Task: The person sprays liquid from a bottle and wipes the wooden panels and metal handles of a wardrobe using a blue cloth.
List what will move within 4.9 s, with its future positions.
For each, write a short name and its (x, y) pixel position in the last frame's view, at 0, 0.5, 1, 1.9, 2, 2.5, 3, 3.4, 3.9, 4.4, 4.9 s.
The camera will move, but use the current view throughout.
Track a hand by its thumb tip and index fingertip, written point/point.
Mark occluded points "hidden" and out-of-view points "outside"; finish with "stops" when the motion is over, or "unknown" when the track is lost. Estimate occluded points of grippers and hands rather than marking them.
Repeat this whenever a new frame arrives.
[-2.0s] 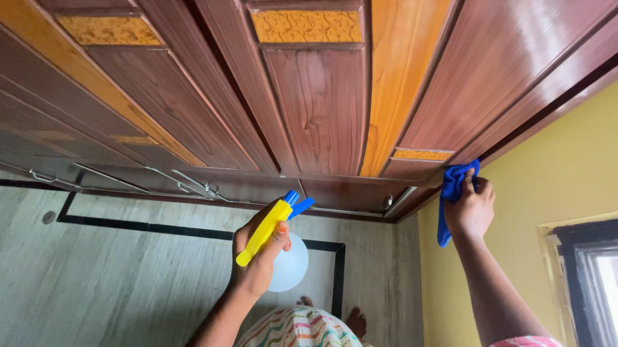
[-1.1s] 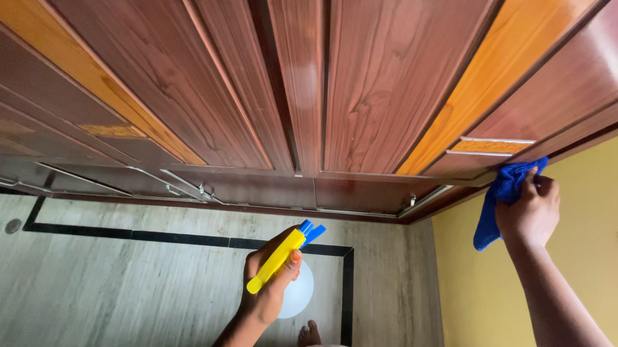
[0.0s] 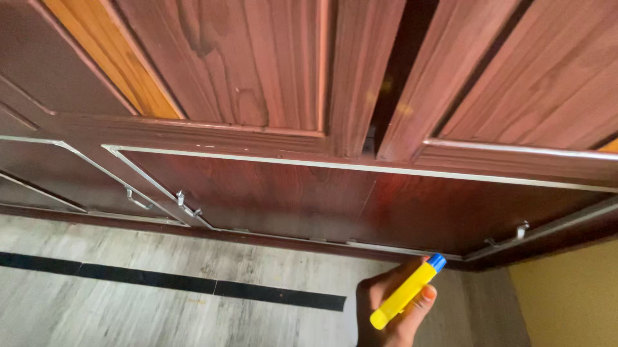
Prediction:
white spray bottle with yellow and blue trigger head: (406, 294) (376, 292) (379, 281) (408, 304) (414, 308) (437, 311) (448, 313) (451, 310) (453, 315) (451, 313) (472, 311)
blue cloth: hidden hidden outside (598, 169) (586, 175) (554, 196) (532, 210) (538, 232) outside (556, 208) (532, 222)
left hand: (435, 287)/(424, 260) (410, 269)/(403, 259) (409, 275)/(387, 226) (432, 274)/(421, 247) (438, 277)/(429, 252) (465, 278)/(456, 256) (478, 279)/(470, 259) (483, 277)/(474, 260) (485, 283)/(473, 263) (481, 285)/(472, 264) (507, 282)/(497, 262)
right hand: (467, 291)/(445, 267) (518, 237)/(502, 203) outside (571, 203)/outside (559, 207)/outside (537, 223)/(580, 184) (513, 238)/(551, 204) (539, 243)/(567, 215) (567, 199)/(612, 172) (517, 222)/(536, 191) (505, 239)/(515, 204)

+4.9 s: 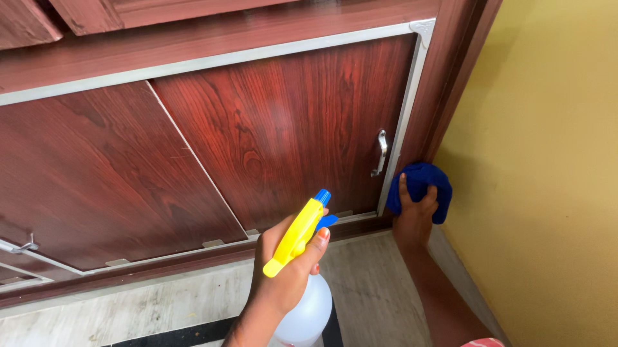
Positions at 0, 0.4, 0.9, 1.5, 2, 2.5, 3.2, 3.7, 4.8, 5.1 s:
white spray bottle with yellow and blue trigger head: (300, 270) (298, 273) (285, 270) (262, 271) (209, 265) (196, 268) (177, 268) (176, 270) (138, 287) (119, 283)
blue cloth: (421, 190) (421, 208) (414, 243) (419, 255) (400, 251) (351, 254) (309, 249) (335, 248) (345, 201) (408, 133)
left hand: (327, 231)/(327, 216) (326, 235)/(326, 221) (312, 232)/(314, 217) (289, 232)/(293, 216) (226, 219)/(230, 202) (208, 222)/(210, 207) (187, 218)/(191, 204) (188, 220)/(190, 206) (154, 219)/(161, 200) (131, 217)/(139, 198)
right hand: (404, 213)/(401, 175) (408, 226)/(403, 192) (404, 254)/(399, 224) (407, 256)/(402, 237) (388, 260)/(381, 234) (341, 265)/(330, 236) (309, 265)/(296, 247) (341, 260)/(334, 236) (347, 194)/(365, 172) (405, 132)/(434, 105)

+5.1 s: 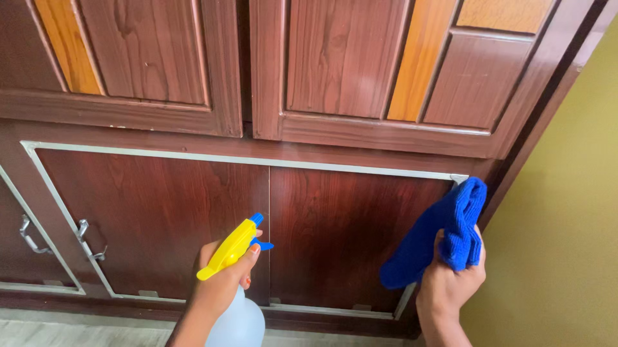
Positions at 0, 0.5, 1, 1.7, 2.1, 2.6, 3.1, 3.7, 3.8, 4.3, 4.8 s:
white spray bottle with yellow and blue trigger head: (235, 291) (233, 287) (239, 298) (243, 298) (236, 298) (251, 307) (281, 317) (306, 314) (304, 315) (263, 300) (261, 298)
blue cloth: (440, 234) (459, 181) (455, 188) (387, 187) (329, 183) (370, 210) (464, 229) (459, 233) (458, 233) (430, 227) (359, 217)
left hand: (257, 248)/(259, 237) (257, 245)/(260, 234) (264, 254)/(266, 244) (269, 251)/(270, 241) (260, 251)/(262, 240) (279, 257)/(281, 246) (308, 271)/(309, 262) (329, 257)/(330, 254) (324, 258)/(324, 250) (285, 249)/(286, 242) (277, 248)/(279, 241)
right hand: (439, 233)/(458, 220) (430, 196)/(431, 177) (427, 211)/(423, 177) (361, 211)/(351, 173) (311, 208)/(284, 178) (352, 233)/(326, 208) (438, 249)/(427, 214) (439, 256)/(421, 223) (438, 256)/(420, 222) (399, 248)/(393, 205) (337, 230)/(320, 196)

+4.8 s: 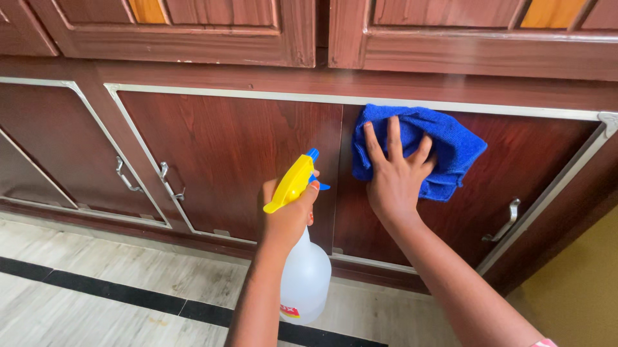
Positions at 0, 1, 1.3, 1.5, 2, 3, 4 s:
white spray bottle with yellow and blue trigger head: (300, 237) (310, 238) (311, 238) (313, 237) (318, 241) (337, 251) (333, 253)
blue cloth: (415, 150) (528, 165) (559, 166) (509, 166) (411, 163) (484, 222) (424, 195)
left hand: (317, 184)/(319, 176) (333, 186)/(333, 178) (334, 186)/(335, 180) (336, 187)/(336, 180) (345, 190)/(345, 183) (365, 206)/(368, 199) (362, 206)/(362, 199)
right hand: (386, 167)/(366, 126) (494, 191)/(468, 156) (503, 202)/(500, 152) (463, 195)/(456, 147) (382, 185)/(358, 153) (448, 245)/(464, 198) (389, 216)/(368, 186)

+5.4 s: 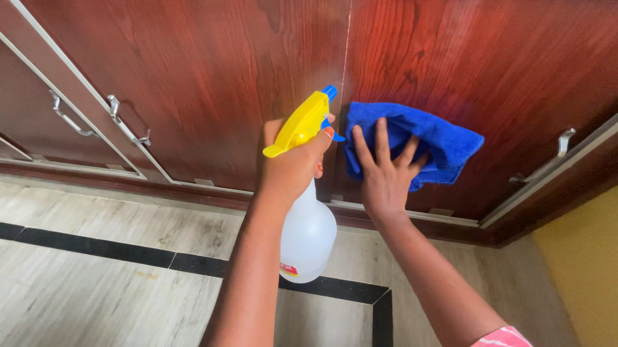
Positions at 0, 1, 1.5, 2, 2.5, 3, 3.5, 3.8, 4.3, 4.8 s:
blue cloth: (409, 143) (469, 176) (467, 183) (395, 164) (398, 172) (443, 183) (501, 196) (459, 190) (390, 185) (400, 192)
right hand: (374, 164)/(355, 131) (441, 196)/(417, 169) (430, 206)/(428, 167) (364, 183)/(345, 155) (367, 193)/(344, 166) (419, 204)/(395, 176) (463, 223)/(470, 181) (431, 216)/(424, 179) (365, 203)/(345, 176) (377, 211)/(358, 186)

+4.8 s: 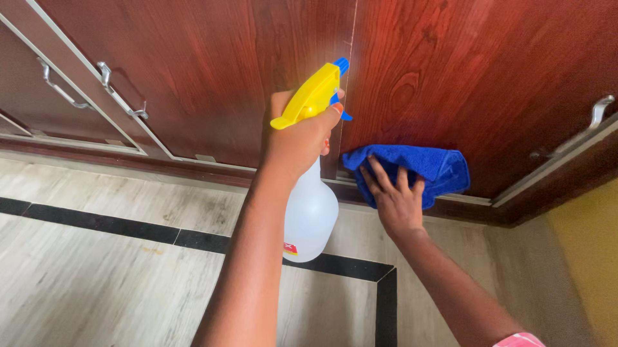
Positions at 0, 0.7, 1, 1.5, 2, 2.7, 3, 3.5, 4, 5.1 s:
blue cloth: (408, 173) (513, 202) (489, 205) (424, 208) (350, 182) (380, 187) (416, 190) (477, 193) (544, 179) (514, 149)
right hand: (382, 193)/(364, 167) (480, 219)/(478, 183) (465, 230)/(475, 188) (409, 223)/(407, 191) (349, 192)/(345, 160) (368, 204)/(354, 185) (407, 204)/(392, 181) (489, 208)/(494, 180) (564, 183)/(575, 165) (527, 137)/(564, 126)

